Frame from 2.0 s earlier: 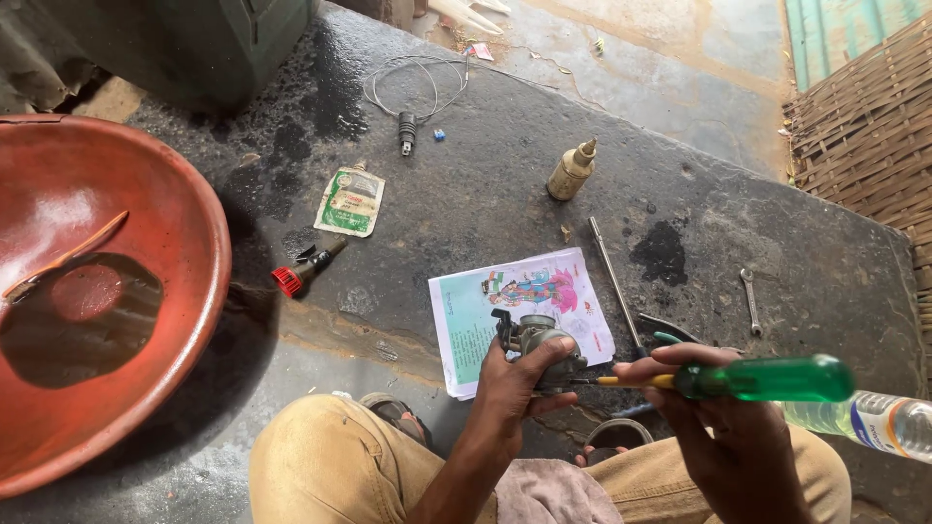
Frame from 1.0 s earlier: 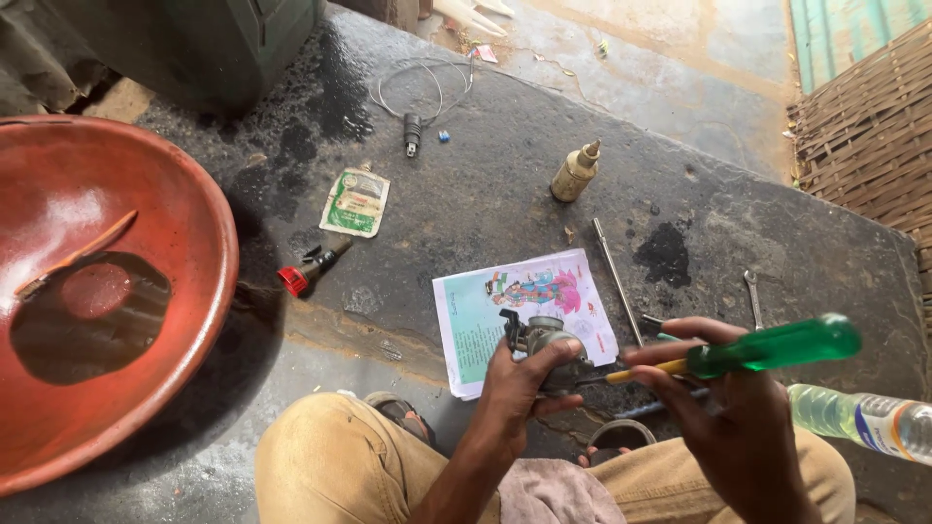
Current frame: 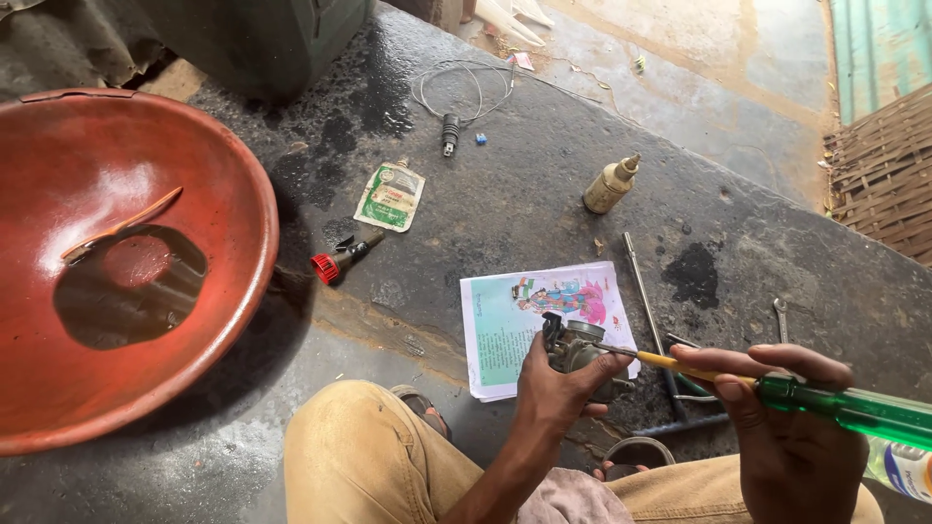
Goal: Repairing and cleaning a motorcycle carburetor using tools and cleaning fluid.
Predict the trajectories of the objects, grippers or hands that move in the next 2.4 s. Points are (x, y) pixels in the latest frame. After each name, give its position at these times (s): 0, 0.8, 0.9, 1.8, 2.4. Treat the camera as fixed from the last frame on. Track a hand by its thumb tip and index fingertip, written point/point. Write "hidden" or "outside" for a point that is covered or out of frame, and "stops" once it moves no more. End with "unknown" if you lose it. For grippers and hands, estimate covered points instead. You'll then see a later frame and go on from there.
metal carburetor: (580, 354) (582, 371) (582, 371) (608, 394) (610, 388)
green screwdriver handle: (852, 410) (829, 373) (829, 376) (824, 402) (824, 385)
yellow-sleeved screwdriver shaft: (667, 362) (661, 365) (662, 366) (675, 382) (677, 376)
left hand: (624, 359)/(568, 336) (623, 369)/(553, 354) (622, 372)/(567, 351) (634, 388)/(587, 375) (645, 388)/(588, 375)
right hand: (723, 384)/(706, 363) (681, 366)/(720, 324) (678, 375)/(716, 327) (687, 388)/(708, 352) (707, 395)/(720, 347)

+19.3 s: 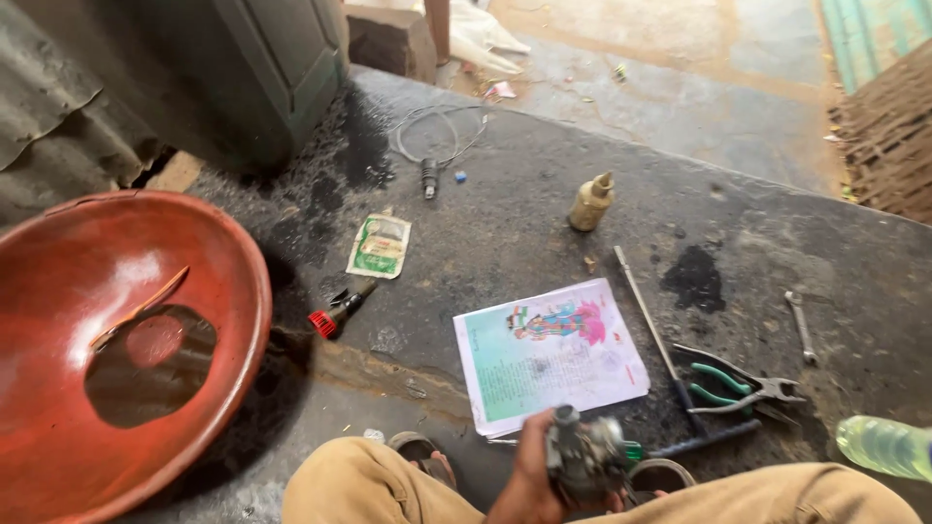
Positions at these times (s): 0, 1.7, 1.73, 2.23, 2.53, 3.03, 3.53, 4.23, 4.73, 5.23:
metal carburetor: (585, 457) (575, 437) (575, 436) (559, 436) (550, 432) (542, 419) (544, 409) (576, 439) (513, 418) (503, 420)
green screwdriver handle: (629, 453) (629, 453) (629, 453) (629, 453) (629, 453) (629, 453) (629, 453) (629, 453) (646, 465) (626, 479)
yellow-sleeved screwdriver shaft: (499, 441) (499, 441) (499, 441) hidden hidden hidden hidden hidden (545, 457) (602, 400)
small metal screw: hidden (515, 335) (515, 336) (590, 352) (622, 433) (626, 435) (580, 428) (573, 391) (507, 371) (500, 373)
right hand: (736, 516)/(699, 475) (518, 338)/(516, 329) (519, 337)/(516, 329) (597, 359)/(595, 357) (635, 440)/(638, 426) (641, 442)/(631, 425) (598, 445)/(596, 426) (589, 397)/(578, 394) (572, 460)/(572, 441) (613, 427)/(615, 425)

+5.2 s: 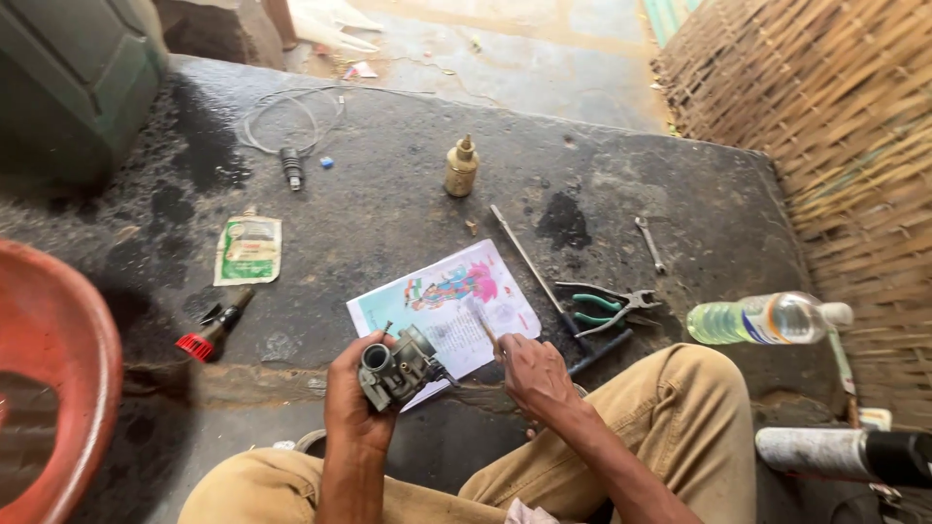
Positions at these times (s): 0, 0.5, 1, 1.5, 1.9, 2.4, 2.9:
metal carburetor: (398, 368) (411, 374) (437, 383) stops
green screwdriver handle: (520, 396) (503, 413) (485, 448) stops
yellow-sleeved screwdriver shaft: (489, 333) (527, 332) (549, 342) (479, 337) (478, 342) (489, 333) (493, 337)
small metal screw: (387, 326) (398, 333) (441, 342) (444, 344) (441, 344) stops
left hand: (373, 332)/(385, 340) (384, 339)/(397, 348) (424, 346)/(434, 350) stops
right hand: (503, 356)/(505, 354) (522, 351)/(520, 355) (491, 384)/(491, 366) (447, 377)/(456, 357) (448, 378)/(457, 366) (446, 374)/(458, 355) (449, 374)/(461, 356)

